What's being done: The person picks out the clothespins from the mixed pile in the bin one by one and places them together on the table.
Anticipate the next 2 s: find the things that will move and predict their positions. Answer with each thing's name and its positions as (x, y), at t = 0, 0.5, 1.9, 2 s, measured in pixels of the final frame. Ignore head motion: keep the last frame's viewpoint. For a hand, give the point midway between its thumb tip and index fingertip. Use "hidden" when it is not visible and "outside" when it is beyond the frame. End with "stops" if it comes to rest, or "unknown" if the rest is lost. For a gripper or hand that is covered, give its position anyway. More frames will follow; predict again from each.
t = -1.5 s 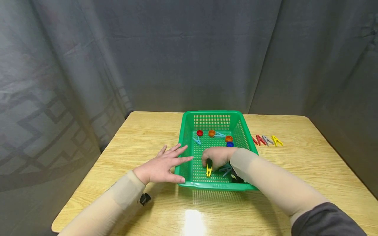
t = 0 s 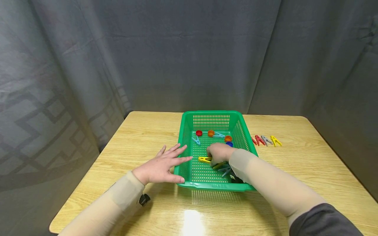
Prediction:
yellow clothespin: (204, 159) (204, 157) (204, 137) (205, 134)
right hand: (213, 164) (211, 160) (210, 139) (211, 137)

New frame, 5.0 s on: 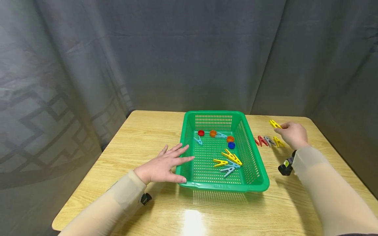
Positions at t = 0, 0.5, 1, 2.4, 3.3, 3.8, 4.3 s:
yellow clothespin: (275, 125) (283, 131) hidden (285, 142) (286, 142) (286, 142) hidden
right hand: (282, 129) (292, 137) unknown

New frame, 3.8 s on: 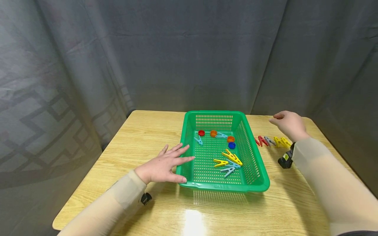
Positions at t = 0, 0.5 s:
right hand: (276, 120) (259, 114)

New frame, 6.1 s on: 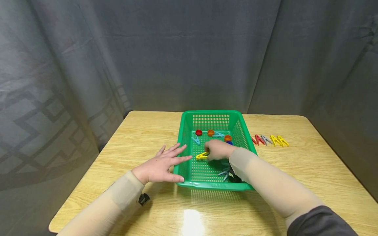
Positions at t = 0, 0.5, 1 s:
yellow clothespin: (202, 155) (201, 146) (202, 137)
right hand: (209, 158) (207, 148) (207, 140)

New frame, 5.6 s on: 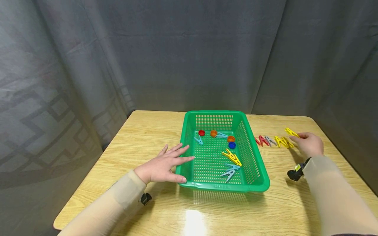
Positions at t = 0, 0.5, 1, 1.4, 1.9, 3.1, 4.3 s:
yellow clothespin: (292, 133) (295, 138) (295, 140) (295, 141) (295, 142) (294, 142) hidden
right hand: (300, 137) (304, 143) (305, 145) (304, 145) (305, 146) (296, 130) (250, 110)

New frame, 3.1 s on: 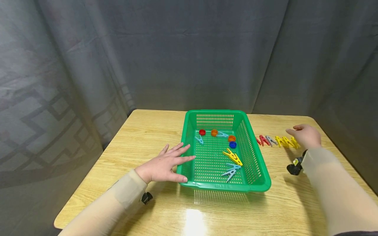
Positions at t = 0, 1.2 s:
right hand: (297, 130) (251, 110)

